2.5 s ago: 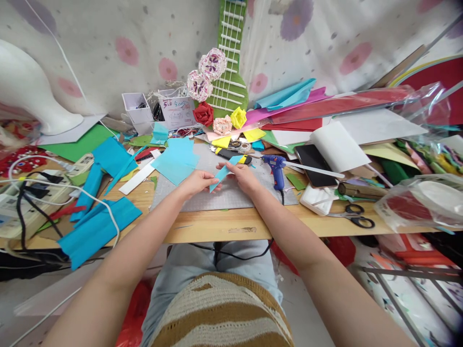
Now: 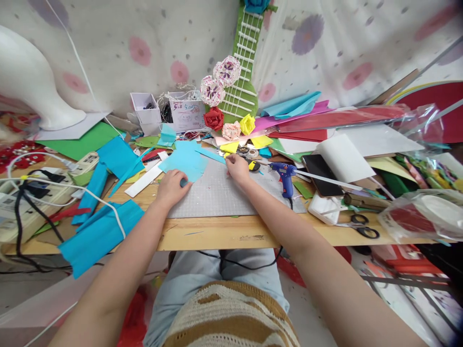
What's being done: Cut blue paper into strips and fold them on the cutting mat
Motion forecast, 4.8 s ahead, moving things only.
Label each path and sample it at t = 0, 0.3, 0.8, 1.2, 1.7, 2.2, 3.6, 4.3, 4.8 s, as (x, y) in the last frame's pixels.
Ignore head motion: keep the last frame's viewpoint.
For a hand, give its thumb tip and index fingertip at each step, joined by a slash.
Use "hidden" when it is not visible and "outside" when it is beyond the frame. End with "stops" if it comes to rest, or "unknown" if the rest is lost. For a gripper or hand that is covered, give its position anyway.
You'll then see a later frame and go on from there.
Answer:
light blue paper sheet: (183, 166) (187, 162) (225, 183) (219, 175) (221, 184) (223, 182) (221, 180) stops
left hand: (191, 183)/(188, 182) (190, 173)/(188, 176) (219, 172)/(219, 175) (201, 187)/(210, 177) (205, 184)/(206, 185) (212, 190)/(214, 190) (202, 179)/(199, 166) (204, 181)/(208, 179) (237, 197)/(232, 179)
right hand: (226, 160)/(225, 158) (232, 167)/(228, 164) (236, 182)/(227, 176) (236, 180)/(235, 179) (236, 190)/(229, 180) (233, 187)/(230, 181) (234, 175)/(236, 169) stops

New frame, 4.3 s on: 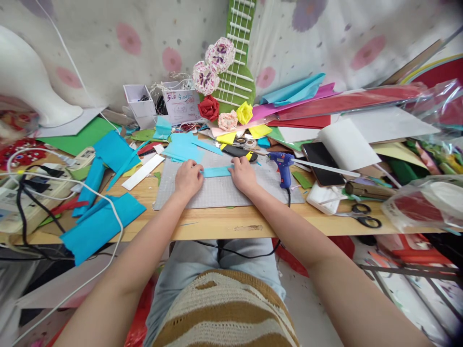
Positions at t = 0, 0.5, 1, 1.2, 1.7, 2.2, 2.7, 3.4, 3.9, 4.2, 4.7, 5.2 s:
left hand: (199, 173)/(203, 171) (233, 188)/(228, 170) (215, 193)/(212, 175) (210, 193)/(207, 177) (223, 187)/(220, 168) (226, 195)/(220, 173) unknown
right hand: (230, 168)/(231, 163) (231, 168)/(232, 162) (230, 168)/(233, 162) (230, 168)/(233, 162) (230, 168)/(232, 162) (224, 171)/(229, 154) (241, 168)/(239, 158) (238, 171)/(231, 172) (233, 172)/(222, 167) (224, 177)/(218, 180) (220, 188)/(215, 189) (216, 183)/(219, 182)

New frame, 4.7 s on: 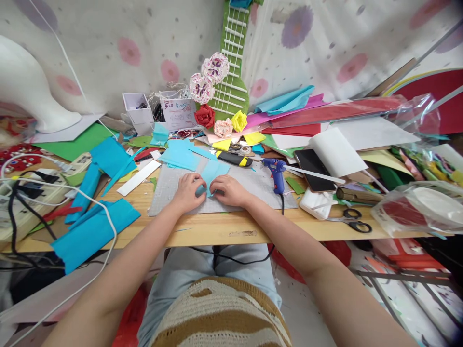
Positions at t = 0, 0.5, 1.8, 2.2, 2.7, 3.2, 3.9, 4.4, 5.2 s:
left hand: (204, 193)/(206, 188) (202, 193)/(205, 188) (208, 191)/(207, 187) (209, 191)/(209, 186) (208, 192)/(209, 187) (208, 192)/(209, 187) (210, 181)/(204, 167) (213, 182)/(208, 167) (200, 189)/(205, 177)
right hand: (215, 194)/(211, 195) (212, 189)/(215, 188) (212, 187)/(212, 184) (210, 189)/(210, 178) (221, 185)/(222, 170) (224, 182)/(224, 171) (227, 182)/(224, 174) (230, 181)/(227, 175) (227, 188)/(217, 187)

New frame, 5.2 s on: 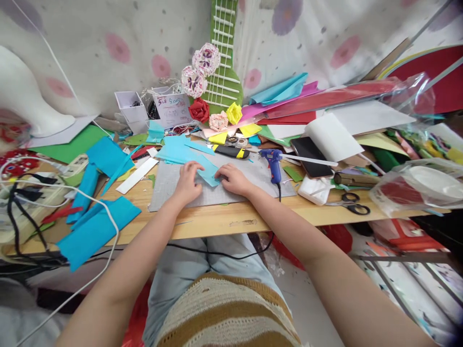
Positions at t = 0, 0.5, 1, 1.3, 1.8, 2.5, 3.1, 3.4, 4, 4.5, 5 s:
left hand: (199, 183)/(202, 171) (211, 185)/(210, 184) (209, 178)/(207, 173) (209, 180)/(207, 174) (210, 180)/(208, 176) (210, 179)/(210, 179) (213, 181)/(211, 178) (207, 182)/(207, 177) (214, 182)/(205, 171) (194, 179)/(196, 168) (187, 160)/(181, 156)
right hand: (225, 180)/(215, 180) (217, 180)/(213, 179) (218, 180)/(213, 177) (218, 180)/(213, 177) (220, 179)/(213, 177) (215, 183)/(213, 177) (216, 183)/(213, 176) (217, 183)/(213, 176) (217, 183)/(213, 177) (217, 183)/(213, 177) (225, 174)/(219, 170)

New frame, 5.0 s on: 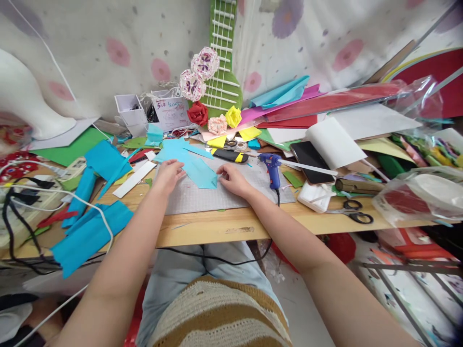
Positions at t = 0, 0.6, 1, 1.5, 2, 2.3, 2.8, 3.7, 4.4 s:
light blue paper sheet: (199, 172) (202, 167) (200, 176) (209, 175) (203, 175) stops
left hand: (184, 165)/(178, 160) (198, 167)/(195, 158) (197, 171)/(204, 170) (202, 179)/(211, 168) (209, 186)/(209, 186) (210, 186)/(207, 184) (209, 187)/(205, 190) stops
right hand: (223, 179)/(217, 175) (230, 172)/(226, 165) (229, 177)/(222, 160) (222, 182)/(211, 173) (224, 184)/(212, 181) (222, 184)/(214, 183) (218, 184)/(215, 185) (213, 185)/(215, 185) (213, 184)/(215, 184)

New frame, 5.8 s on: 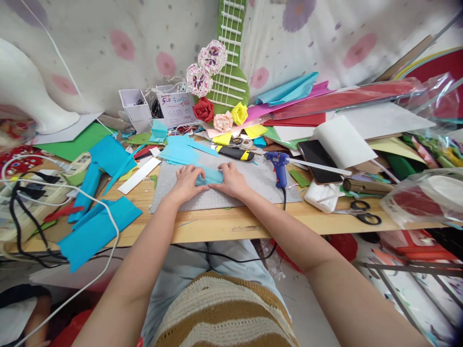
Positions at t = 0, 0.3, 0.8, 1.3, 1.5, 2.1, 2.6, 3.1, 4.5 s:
left hand: (207, 187)/(204, 179) (207, 188)/(203, 179) (185, 169)/(184, 168) (198, 160)/(195, 155) (207, 154)/(207, 148) (207, 153)/(211, 144) (206, 189)/(207, 185) (208, 190)/(209, 187) (213, 189)/(211, 185)
right hand: (210, 185)/(218, 170) (221, 182)/(221, 165) (220, 182)/(216, 167) (219, 180)/(215, 160) (226, 175)/(218, 162) (227, 181)/(216, 175) (220, 189)/(217, 188) (216, 185)/(218, 185) (216, 185)/(217, 181)

